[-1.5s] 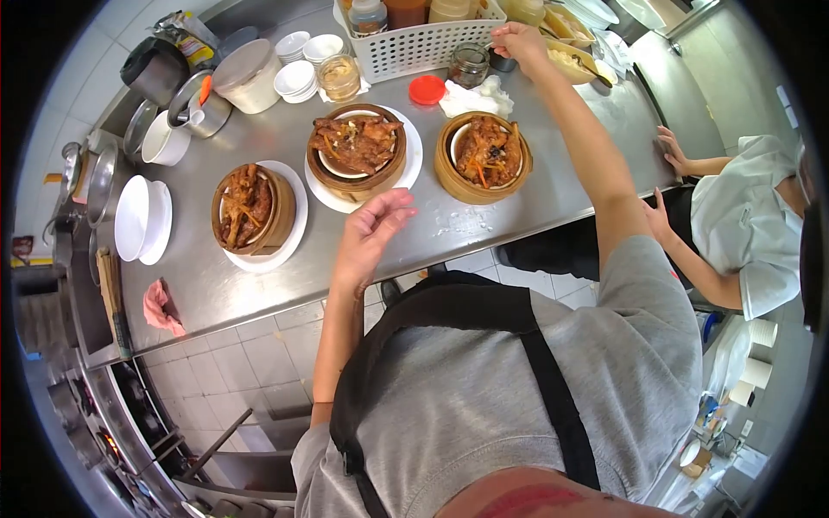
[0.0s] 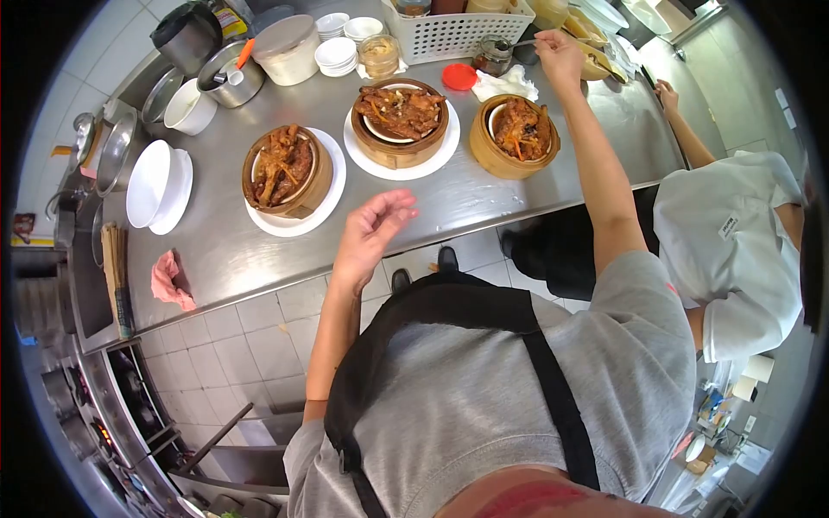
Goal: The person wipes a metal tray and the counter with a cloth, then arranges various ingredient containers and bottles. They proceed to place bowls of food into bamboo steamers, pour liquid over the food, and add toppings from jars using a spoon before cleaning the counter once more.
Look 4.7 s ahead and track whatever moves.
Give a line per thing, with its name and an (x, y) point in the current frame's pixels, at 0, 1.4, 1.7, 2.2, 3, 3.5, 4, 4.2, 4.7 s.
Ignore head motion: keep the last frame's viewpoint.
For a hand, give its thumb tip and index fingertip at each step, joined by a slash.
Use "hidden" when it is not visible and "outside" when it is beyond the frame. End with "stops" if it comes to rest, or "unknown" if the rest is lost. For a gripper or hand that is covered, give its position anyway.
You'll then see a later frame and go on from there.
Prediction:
small metal spoon: (521, 44) (262, 158) (395, 32) (515, 43) hidden hidden hidden hidden hidden
pink cloth: (171, 281) (171, 281) (171, 281) (171, 281) (171, 281) (209, 286) (512, 233) (578, 211) (547, 201)
left hand: (405, 208)/(409, 190) (272, 224)/(263, 221) (264, 227)/(262, 227) (425, 210)/(423, 199) (216, 228)/(216, 223) (203, 285)/(201, 287) (487, 235)/(493, 199) (493, 166)/(490, 124) (501, 160)/(496, 129)
right hand: (536, 38)/(534, 34) (296, 156)/(285, 152) (417, 30)/(415, 25) (523, 40)/(528, 38) (519, 91)/(521, 93) (557, 92)/(549, 90) (530, 218)/(519, 208) (594, 192)/(589, 190) (548, 176)/(545, 178)

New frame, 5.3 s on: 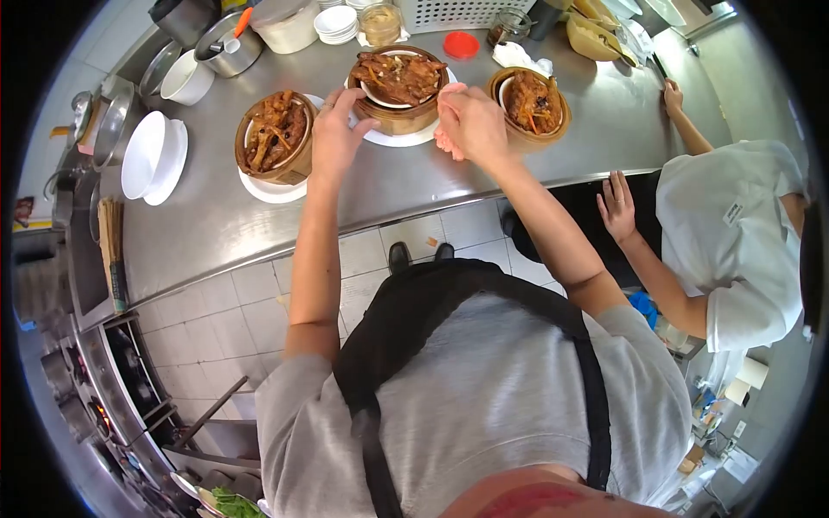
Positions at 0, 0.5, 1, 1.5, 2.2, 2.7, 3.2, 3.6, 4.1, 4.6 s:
bamboo steamer of chicken feet: (398, 88) (401, 86) (403, 113) (403, 113) (403, 113) (403, 113) (403, 113) (405, 106) (527, 100) (599, 123)
bamboo steamer of chicken feet: (530, 107) (530, 107) (529, 109) (484, 50) (391, 52) (401, 58) (398, 61) (406, 62) (548, 61) (625, 105)
white plate: (399, 105) (399, 105) (399, 105) (399, 105) (399, 105) (399, 105) (399, 105) (401, 111) (514, 110) (589, 131)
pink cloth: (449, 127) (435, 155) (448, 165) stops
left hand: (374, 118)/(362, 89) (390, 122)/(377, 98) (508, 134)/(492, 95) (469, 93)/(436, 41) (390, 89)/(361, 56) (394, 94)/(366, 54) (382, 95)/(358, 57) (336, 52)/(349, 65) (483, 18)/(479, 35) (591, 64)/(590, 77)
right hand: (445, 104)/(444, 106) (438, 163)/(437, 133) (552, 142)/(567, 112) (521, 89)/(531, 34) (436, 74)/(434, 25) (444, 86)/(449, 33) (444, 90)/(454, 44) (467, 31)/(449, 52) (600, 63)/(577, 67) (661, 112)/(640, 113)

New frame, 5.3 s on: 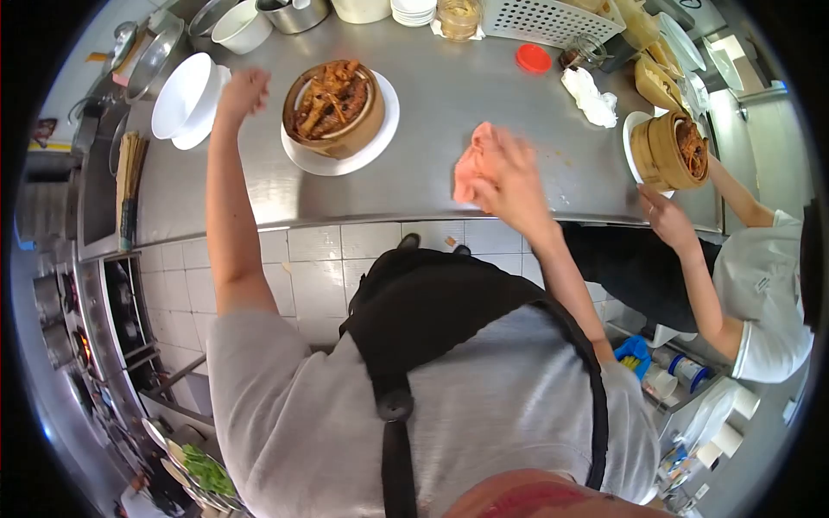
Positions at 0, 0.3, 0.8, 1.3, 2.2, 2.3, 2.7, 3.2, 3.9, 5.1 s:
bamboo steamer of chicken feet: (333, 107) (335, 107) (366, 89) (390, 96) (410, 98) (411, 98) (416, 98) (423, 97) (428, 97) (679, 183)
white plate: (342, 123) (338, 126) (354, 111) (400, 112) (400, 112) (400, 112) (400, 112) (400, 112) (422, 111) (666, 185)
pink cloth: (477, 166) (417, 102) (415, 136) (431, 153) (442, 167) (441, 158) (439, 163) (423, 163) (524, 173) (532, 180)
left hand: (271, 67)/(271, 78) (294, 105)/(299, 106) (332, 118)/(335, 116) (366, 122)/(344, 69) (415, 141)/(365, 89) (415, 141)/(366, 89) (418, 142)/(370, 92) (368, 134)/(356, 92) (372, 90)/(382, 100) (655, 151)/(642, 162)
right hand: (495, 164)/(498, 148) (406, 84)/(407, 78) (432, 110)/(422, 89) (439, 131)/(438, 112) (459, 140)/(455, 126) (459, 132)/(456, 117) (451, 133)/(452, 122) (436, 133)/(431, 124) (542, 172)/(534, 157) (715, 194)/(694, 185)

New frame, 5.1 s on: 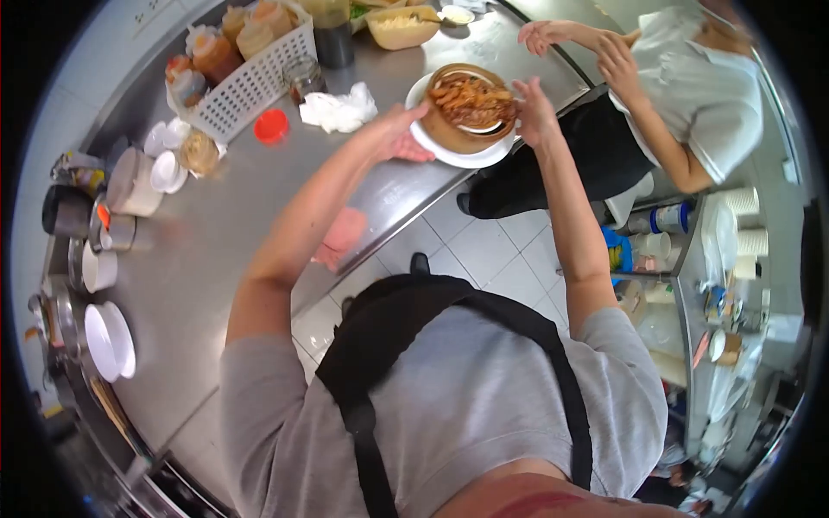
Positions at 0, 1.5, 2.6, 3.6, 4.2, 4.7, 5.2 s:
bamboo steamer of chicken feet: (469, 107) (495, 41) (495, 41) hidden hidden hidden hidden
white plate: (462, 119) (470, 47) (470, 47) hidden hidden hidden hidden
pink cloth: (339, 237) (339, 237) (339, 237) (339, 237) (339, 237) (355, 197) (278, 182)
red jar lid: (271, 126) (255, 136) (274, 76) (321, 51) stops
glass jar of dark topping: (304, 80) (304, 80) (308, 83) (330, 67) (326, 72) stops
crumpled white towel: (338, 109) (338, 109) (338, 109) (338, 109) (293, 129) (264, 218) (206, 249)
left hand: (425, 100)/(428, 118) (255, 155)/(247, 153) (285, 71)/(257, 66) (309, 51)/(298, 40) (312, 138)/(307, 125) (266, 241)/(274, 225) (201, 167)/(172, 145)
right hand: (532, 72)/(512, 81) (335, 125)/(333, 119) (304, 97)/(322, 58) (320, 82)/(345, 50) (320, 187)/(315, 184) (350, 186)/(332, 177) (248, 177)/(244, 171)

